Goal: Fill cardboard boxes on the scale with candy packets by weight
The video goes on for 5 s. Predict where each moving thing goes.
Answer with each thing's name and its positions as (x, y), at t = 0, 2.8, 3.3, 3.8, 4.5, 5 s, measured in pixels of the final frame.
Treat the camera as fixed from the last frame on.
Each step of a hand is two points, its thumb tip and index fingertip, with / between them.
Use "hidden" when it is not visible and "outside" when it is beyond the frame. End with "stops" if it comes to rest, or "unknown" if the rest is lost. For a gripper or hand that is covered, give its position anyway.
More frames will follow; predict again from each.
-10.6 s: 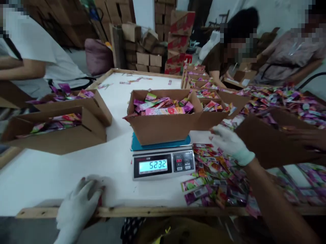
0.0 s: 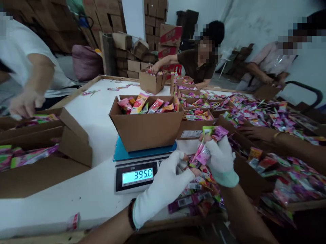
open cardboard box of candy: (147, 123) hidden (70, 146) stops
handful of mixed candy packets: hidden hidden hidden (157, 105) (174, 46) hidden

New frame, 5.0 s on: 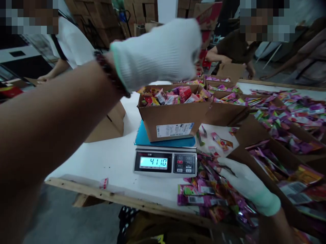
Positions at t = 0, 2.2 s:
left hand: (193, 74)/(188, 67) (171, 76)/(162, 77)
right hand: (219, 168)/(214, 163) (212, 169)/(211, 163)

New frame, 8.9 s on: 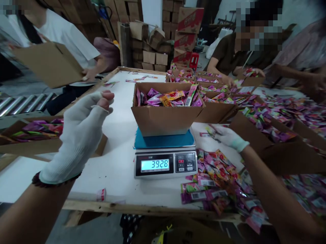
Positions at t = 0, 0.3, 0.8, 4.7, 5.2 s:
open cardboard box of candy: (167, 110) (167, 110) (167, 110) hidden (46, 139)
open cardboard box of candy: (215, 108) (215, 108) (215, 108) (215, 108) (177, 111)
few red and green candy packets: (211, 131) (227, 49) (257, 60) hidden hidden
left hand: (108, 100)/(109, 95) (124, 97)/(127, 87) (86, 106)/(89, 96) unknown
right hand: (213, 130)/(213, 131) (205, 86)/(206, 86) (236, 77)/(238, 87) (210, 156)/(211, 150) (215, 148)/(212, 142)

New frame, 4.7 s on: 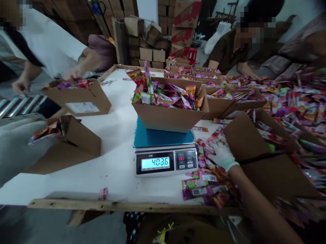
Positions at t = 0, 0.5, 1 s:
right hand: (210, 153)/(211, 147) (215, 144)/(212, 139) (189, 87)/(181, 77)

